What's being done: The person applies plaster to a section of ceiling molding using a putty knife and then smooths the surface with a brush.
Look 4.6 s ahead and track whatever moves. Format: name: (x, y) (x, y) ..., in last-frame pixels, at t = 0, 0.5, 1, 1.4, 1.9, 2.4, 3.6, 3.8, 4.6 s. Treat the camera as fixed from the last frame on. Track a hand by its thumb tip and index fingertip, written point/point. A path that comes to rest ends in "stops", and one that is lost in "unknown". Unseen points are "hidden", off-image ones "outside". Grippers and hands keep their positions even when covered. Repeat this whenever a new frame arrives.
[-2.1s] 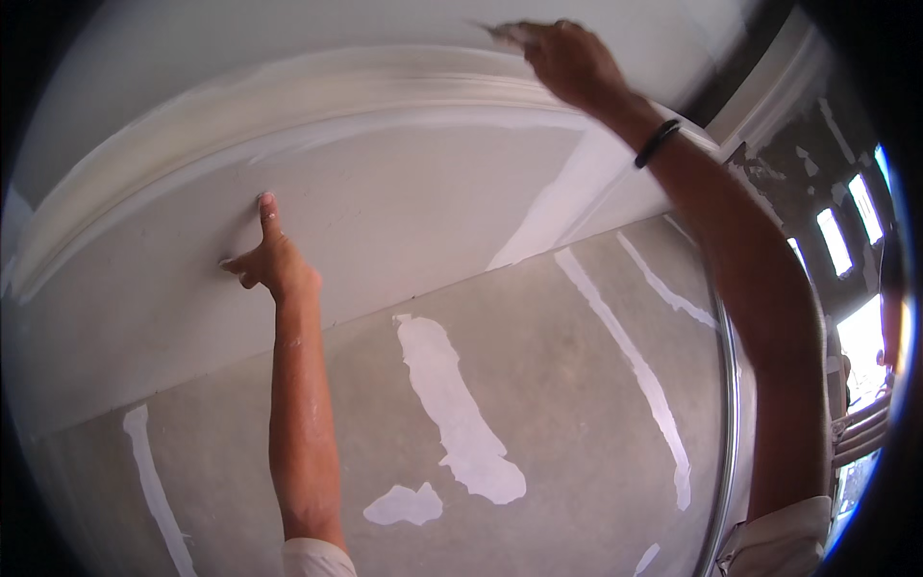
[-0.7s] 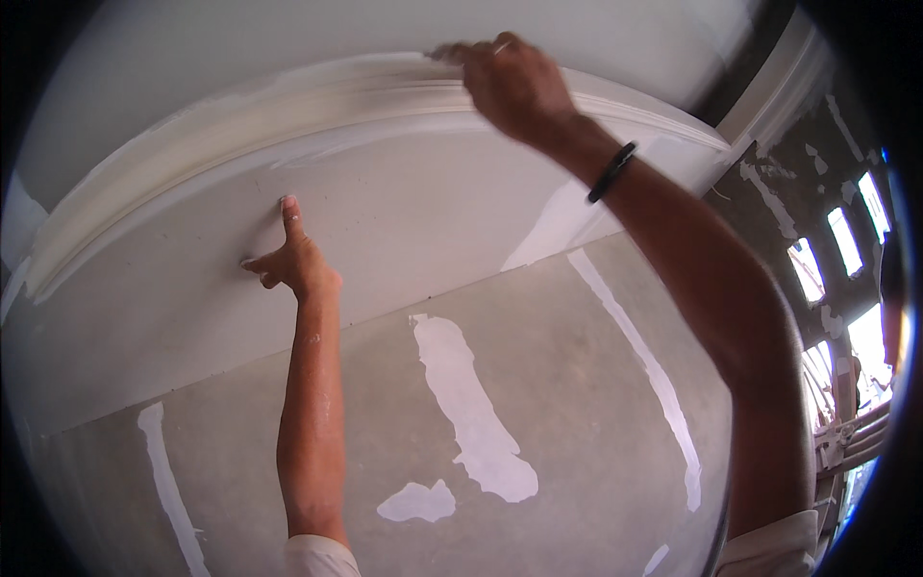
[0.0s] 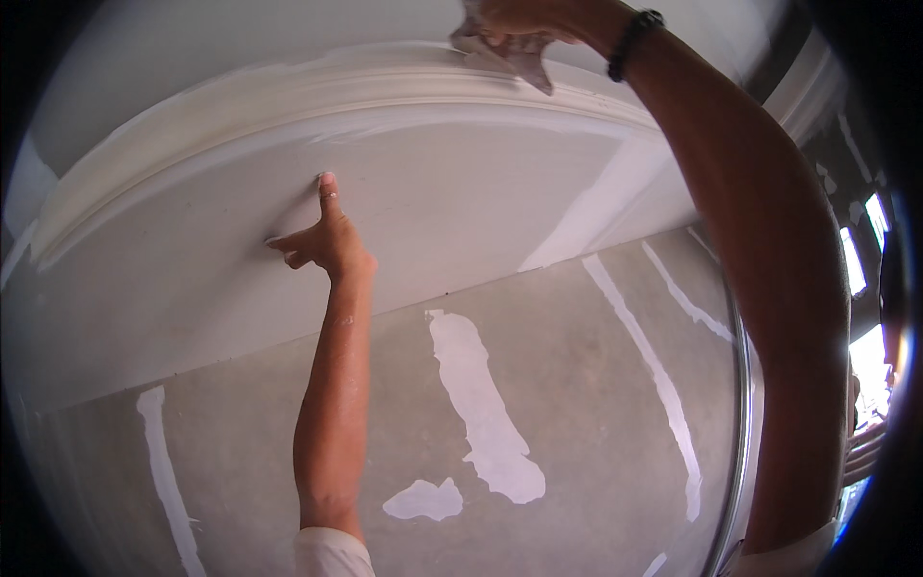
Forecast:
plaster-covered putty knife: (505, 50) (432, 8) (527, 36) (436, 35) (425, 53) (551, 55) (526, 75) (602, 63) (544, 30)
right hand: (519, 44)/(519, 44) (427, 2)/(448, 8) (550, 55)/(526, 33) (394, 22)/(413, 26) (469, 59)/(435, 47) (530, 28)/(537, 38) (555, 94)/(522, 72) (597, 48)/(592, 44) (570, 35)/(549, 24)

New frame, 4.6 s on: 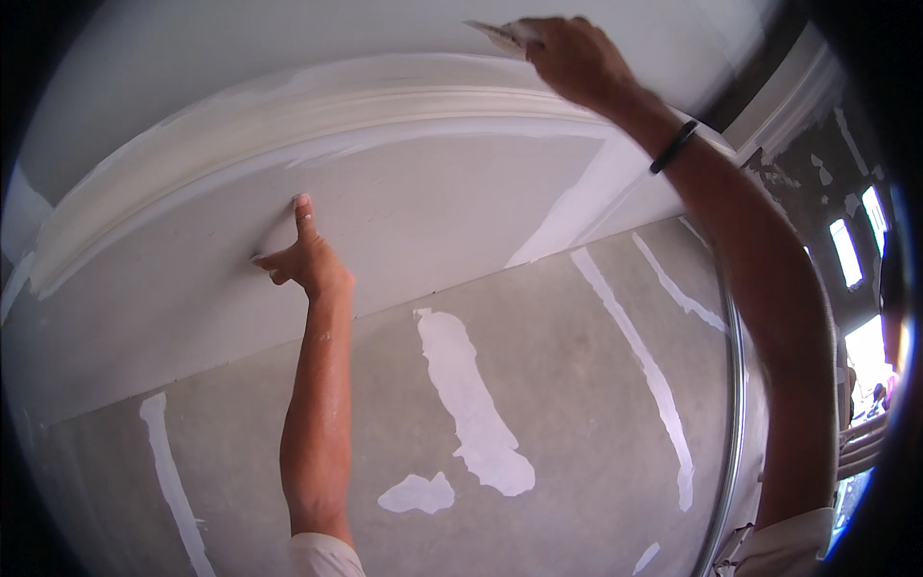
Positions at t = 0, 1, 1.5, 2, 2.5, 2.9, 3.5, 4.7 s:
plaster-covered putty knife: (506, 36) (377, 66) (590, 63) (320, 59) (251, 46) (262, 106) (248, 71) (426, 43)
left hand: (306, 196)/(262, 265) (306, 196)/(261, 266) (322, 192)/(272, 257) (314, 200)/(265, 264) (309, 202)/(262, 266) (314, 201)/(265, 263) (327, 193)/(273, 257) (322, 195)/(271, 259)
right hand: (533, 40)/(512, 29) (339, 43)/(362, 53) (587, 61)/(589, 52) (274, 58)/(292, 61) (243, 59)/(255, 34) (298, 97)/(265, 99) (212, 77)/(226, 70) (403, 32)/(400, 15)

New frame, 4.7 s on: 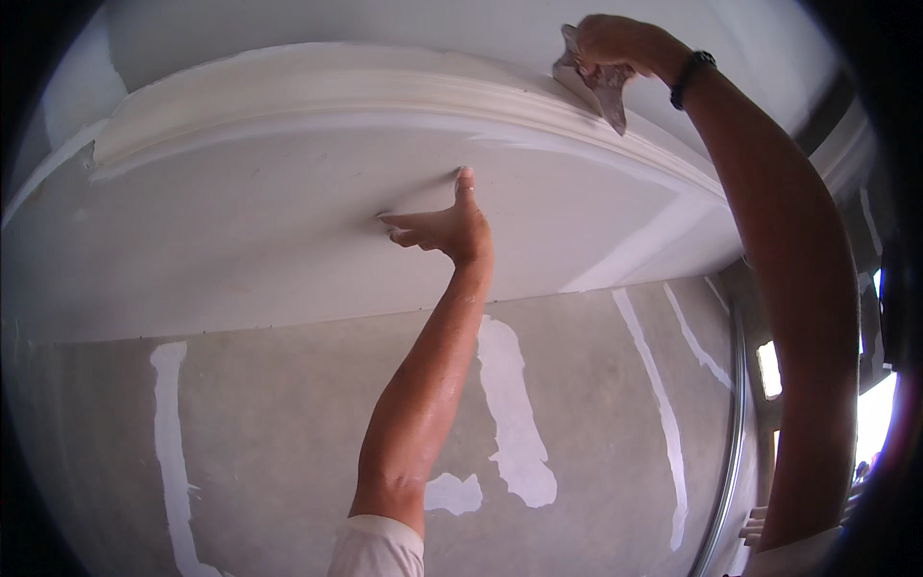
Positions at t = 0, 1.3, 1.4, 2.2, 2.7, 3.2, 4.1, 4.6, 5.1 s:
plaster-covered putty knife: (594, 79) (505, 53) (497, 46) (597, 123) (588, 86) (616, 82) (670, 117) (594, 83) (675, 89)
left hand: (465, 175)/(385, 222) (470, 174)/(389, 220) (474, 173)/(393, 219) (455, 174)/(376, 223) (454, 174)/(377, 222) (439, 180)/(364, 230) (459, 168)/(376, 222) stops
right hand: (583, 64)/(577, 48) (475, 26)/(474, 32) (461, 23)/(457, 28) (615, 138)/(593, 118) (575, 70)/(577, 63) (608, 60)/(624, 73) (665, 116)/(670, 104) (585, 70)/(587, 70) (678, 74)/(690, 70)

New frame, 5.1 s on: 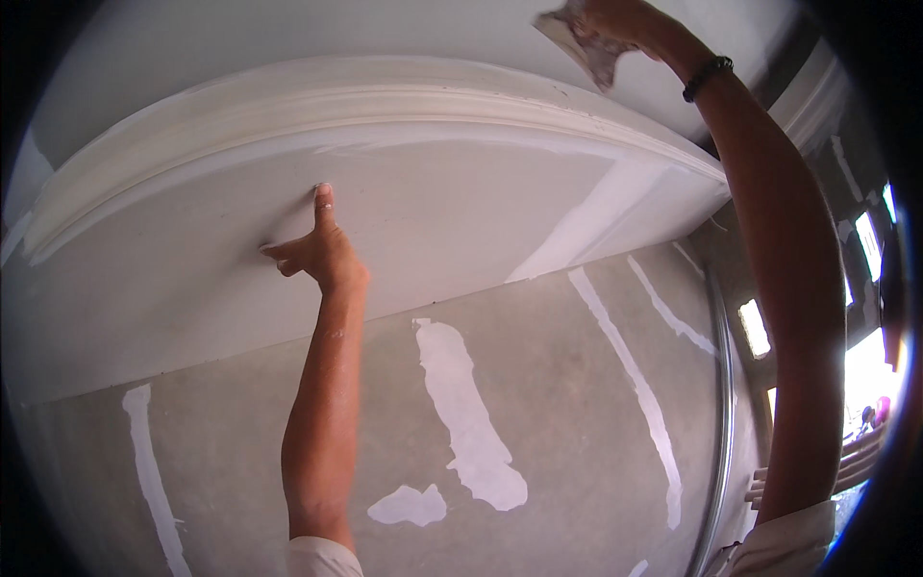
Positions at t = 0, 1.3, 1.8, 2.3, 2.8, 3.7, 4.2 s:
plaster-covered putty knife: (580, 40) outside (639, 81) (628, 93) (607, 88) (552, 76) (644, 133)
right hand: (581, 23)/(595, 15) outside (644, 74)/(644, 73) (636, 89)/(639, 94) (608, 80)/(611, 82) (577, 39)/(561, 52) (659, 128)/(659, 118)

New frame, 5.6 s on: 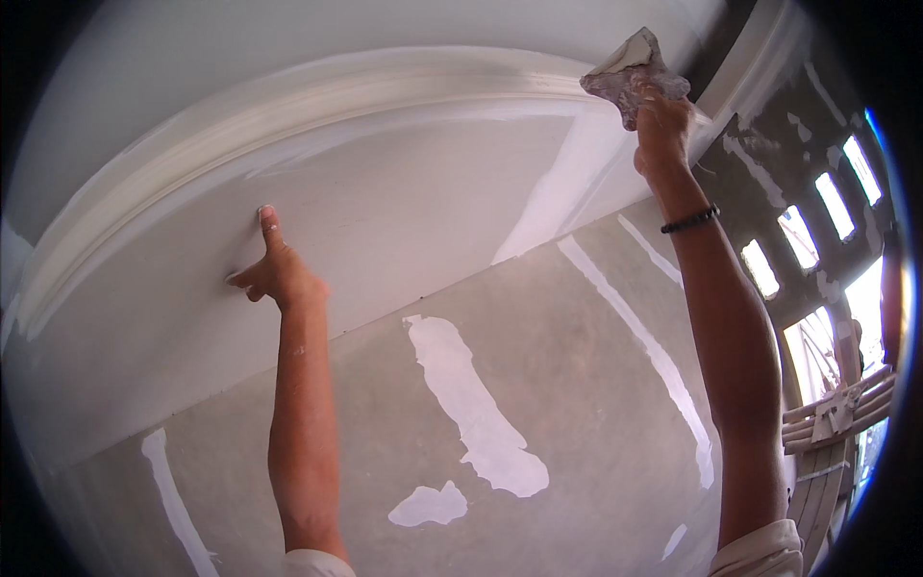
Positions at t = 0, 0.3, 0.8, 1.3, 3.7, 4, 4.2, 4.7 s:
plaster-covered putty knife: (630, 79) (601, 72) (530, 54) (221, 127) (396, 484) (386, 505) (393, 503) (392, 492)
right hand: (629, 77)/(629, 74) (599, 77)/(601, 74) (526, 57)/(524, 60) (230, 147)/(225, 124) (394, 496)/(394, 501) (391, 500)/(387, 497) (397, 496)/(398, 491) (396, 485)/(395, 485)

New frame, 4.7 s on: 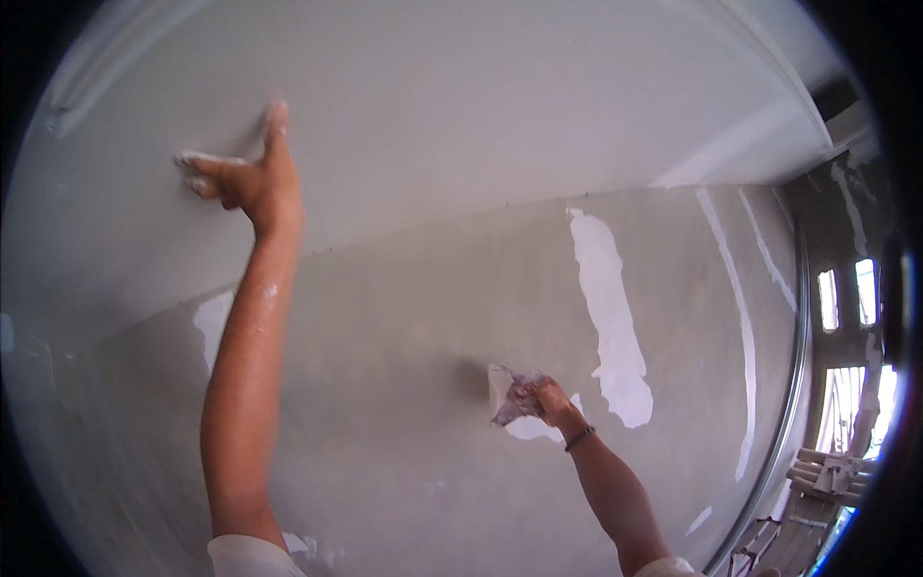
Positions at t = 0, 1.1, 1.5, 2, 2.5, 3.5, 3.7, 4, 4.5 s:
plaster-covered putty knife: (512, 395) outside outside outside hidden outside hidden outside outside
left hand: (290, 109)/(184, 164) (313, 108)/(208, 164) (311, 111)/(206, 166) unknown
right hand: (520, 388)/(516, 388) outside outside outside unknown

